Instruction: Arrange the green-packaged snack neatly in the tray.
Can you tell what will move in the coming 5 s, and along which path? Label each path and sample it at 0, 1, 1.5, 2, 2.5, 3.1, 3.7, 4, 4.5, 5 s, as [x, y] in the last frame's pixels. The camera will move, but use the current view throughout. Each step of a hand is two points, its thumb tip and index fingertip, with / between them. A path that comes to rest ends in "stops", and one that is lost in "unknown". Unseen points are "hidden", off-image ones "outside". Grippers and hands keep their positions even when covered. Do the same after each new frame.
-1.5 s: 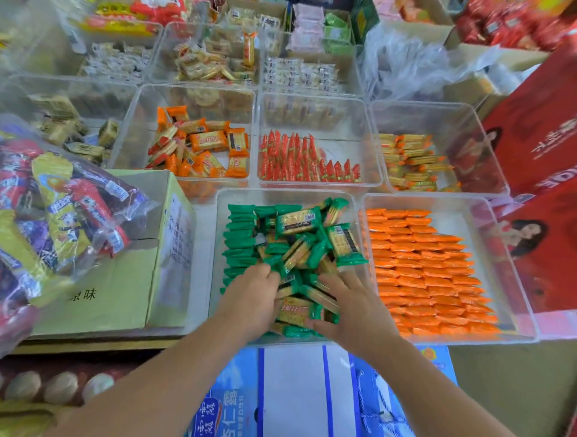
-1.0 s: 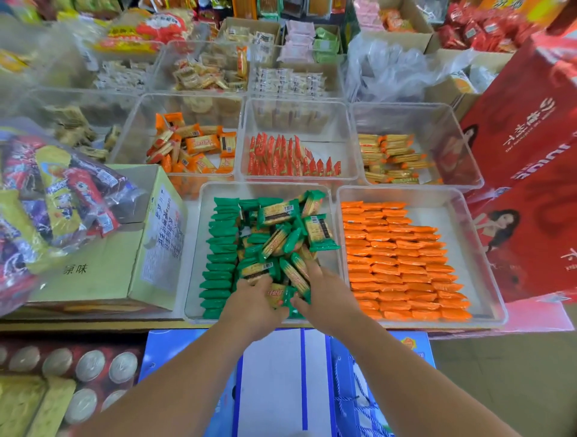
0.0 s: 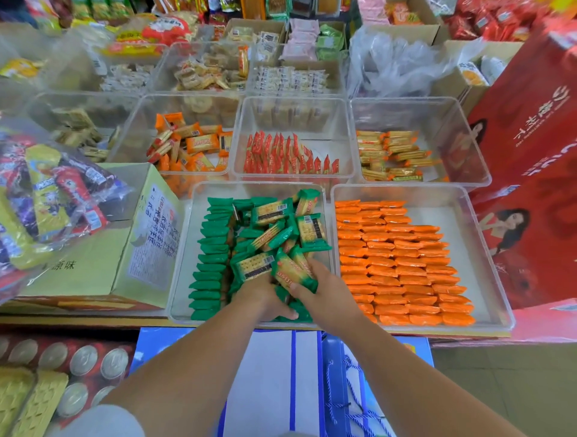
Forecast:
green-wrapped cracker packet: [294, 273] [288, 258] [262, 206] [244, 196] stops
green-wrapped cracker packet: [255, 270] [231, 213] [220, 222] stops
green-wrapped cracker packet: [254, 266] [238, 278] [238, 278] [235, 288] [237, 292] [235, 287] [230, 290] [234, 297] [223, 289] [234, 290]
left hand: [300, 314]/[282, 282] [251, 232]/[228, 195] [212, 270]/[198, 243] [214, 287]/[194, 246] [214, 288]/[195, 248] [213, 290]/[197, 251] [212, 292]/[198, 253] [213, 293]/[199, 255] [211, 289]/[200, 258] [216, 293]/[211, 283]
right hand: [292, 282]/[304, 253] [290, 267]/[301, 251] [267, 219]/[276, 193] [232, 297]/[254, 289] [228, 302]/[252, 282] [225, 291]/[240, 274] [230, 300]/[224, 281] [235, 316]/[228, 285] [224, 293]/[225, 282] [232, 303]/[235, 272]

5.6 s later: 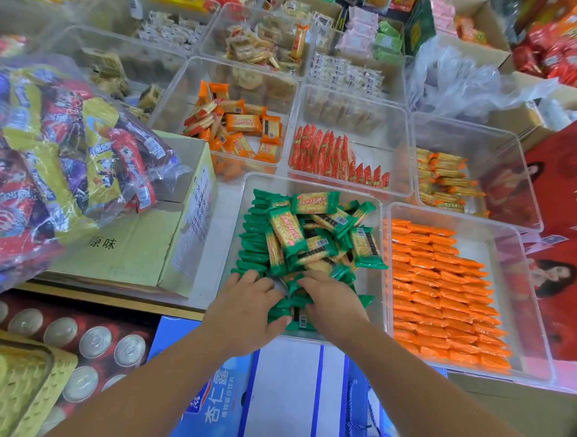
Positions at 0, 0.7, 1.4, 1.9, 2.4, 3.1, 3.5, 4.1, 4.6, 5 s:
green-wrapped cracker packet: [275, 251] [275, 251] [275, 251] [275, 251] [275, 251] [275, 243] [273, 247] [278, 234] [283, 249] [290, 253]
left hand: [290, 315]/[281, 295] [292, 321]/[286, 310] [291, 326]/[272, 304] [292, 323]/[286, 281] [293, 325]/[285, 283] [292, 325]/[280, 287] [291, 325]/[281, 287] [291, 324]/[281, 283] [292, 323]/[284, 273] [293, 324]/[284, 274]
right hand: [311, 301]/[296, 280] [299, 293]/[297, 272] [276, 290]/[276, 267] [309, 286]/[301, 285] [304, 277]/[294, 271] [286, 269]/[280, 233] [268, 254]/[284, 239] [278, 239]/[284, 235] [286, 248]/[291, 251] [294, 260]/[293, 247]

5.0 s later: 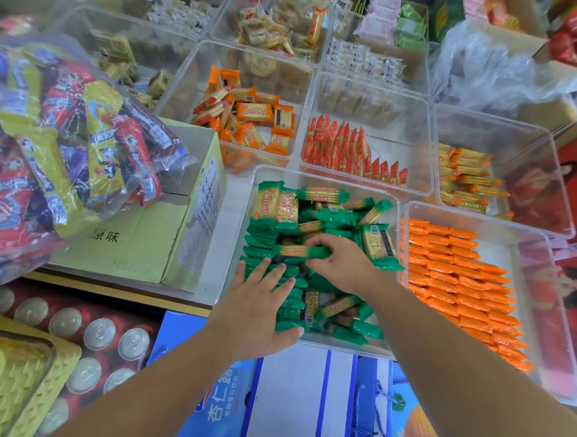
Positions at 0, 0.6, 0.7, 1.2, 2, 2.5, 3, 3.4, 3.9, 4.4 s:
green-wrapped cracker packet: [300, 251] [291, 247] [294, 249] [291, 252] [292, 247] [289, 246] [290, 246] [290, 246] [290, 246] hidden
left hand: [301, 327]/[292, 274] [301, 327]/[291, 275] [300, 327]/[291, 275] [300, 327]/[290, 275] [300, 327]/[290, 276] [301, 327]/[303, 291] [306, 348]/[285, 326] [303, 339]/[288, 301] [306, 334]/[290, 291] [306, 281]/[292, 235]
right hand: [304, 260]/[304, 246] [293, 256]/[293, 237] [299, 260]/[294, 232] [301, 269]/[292, 235] [292, 250]/[296, 250] [295, 247]/[300, 239] [295, 278]/[295, 304] [289, 274]/[281, 299] [312, 255]/[297, 233] [310, 237]/[313, 229]

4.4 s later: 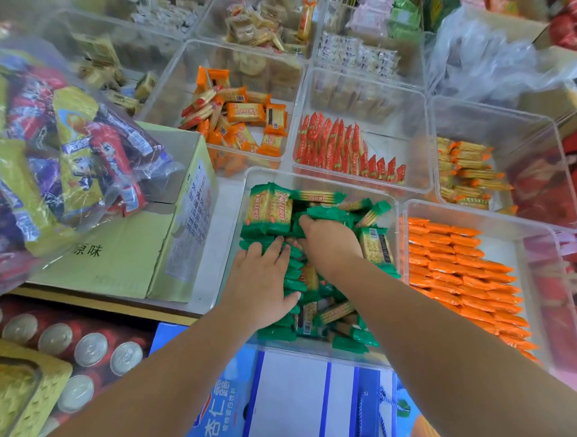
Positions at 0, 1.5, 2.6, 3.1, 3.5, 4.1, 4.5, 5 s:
green-wrapped cracker packet: [318, 196] [318, 196] [318, 196] [315, 201] [315, 212] [319, 207] hidden hidden
green-wrapped cracker packet: hidden hidden hidden [328, 302] [328, 302] [308, 313] [324, 301] [324, 301]
left hand: [302, 288]/[287, 240] [285, 281]/[259, 242] [295, 292]/[280, 235] [292, 294]/[279, 235] stops
right hand: [306, 241]/[308, 233] [304, 259]/[307, 224] [319, 249]/[308, 225] [299, 243]/[307, 191] [313, 220]/[309, 191] [302, 304]/[303, 269] [317, 230]/[318, 233] [304, 249]/[312, 218]

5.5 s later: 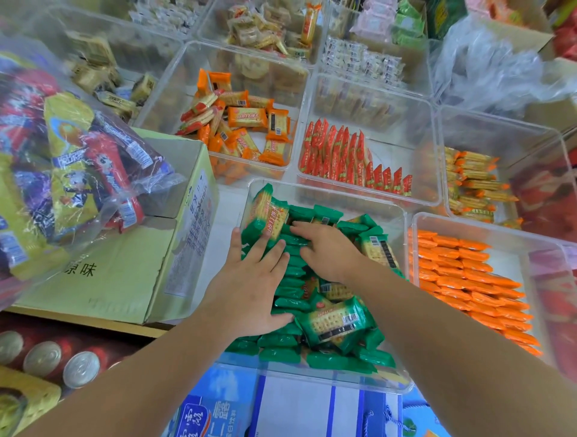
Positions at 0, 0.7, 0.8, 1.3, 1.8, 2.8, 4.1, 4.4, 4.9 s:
green-wrapped cracker packet: [275, 221] [276, 217] [284, 212] [313, 207] [300, 210] [293, 209] hidden hidden hidden
green-wrapped cracker packet: [335, 322] [335, 322] [335, 322] [335, 322] [335, 322] [335, 322] [331, 330] [336, 338] [336, 343]
left hand: [292, 314]/[278, 255] [295, 309]/[283, 256] [297, 308]/[287, 259] [292, 312]/[282, 268] [293, 312]/[284, 265] [294, 310]/[286, 265] [303, 334]/[315, 295] [304, 344]/[302, 325] [318, 371]/[303, 329]
right hand: [302, 246]/[291, 225] [276, 213]/[288, 197] [284, 210]/[292, 202] [308, 217]/[308, 202] [302, 212]/[308, 228] [303, 202]/[302, 218] [340, 346]/[332, 317] [348, 356]/[341, 335] [332, 352]/[343, 306]

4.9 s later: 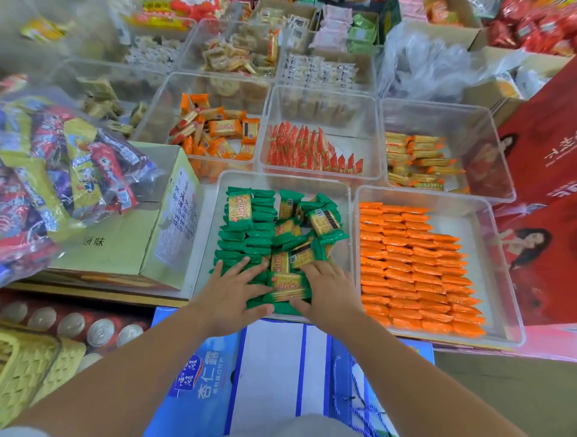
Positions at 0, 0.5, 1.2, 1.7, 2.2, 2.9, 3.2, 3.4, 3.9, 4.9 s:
green-wrapped cracker packet: [288, 286] [281, 285] [282, 287] [285, 285] [285, 288] [291, 284] [310, 237] [270, 188] [254, 206] [268, 202]
left hand: [273, 306]/[271, 286] [270, 304]/[269, 276] [271, 305]/[268, 278] [271, 305]/[269, 272] [271, 307]/[268, 275] [271, 306]/[268, 259] [270, 306]/[256, 284] stops
right hand: [289, 296]/[300, 263] [281, 296]/[283, 240] [277, 299]/[282, 261] [275, 295]/[296, 239] [270, 293]/[287, 262] [288, 296]/[290, 266] [303, 255]/[308, 223] [261, 207]/[275, 175] [236, 229]/[250, 179] [303, 297]/[274, 258]

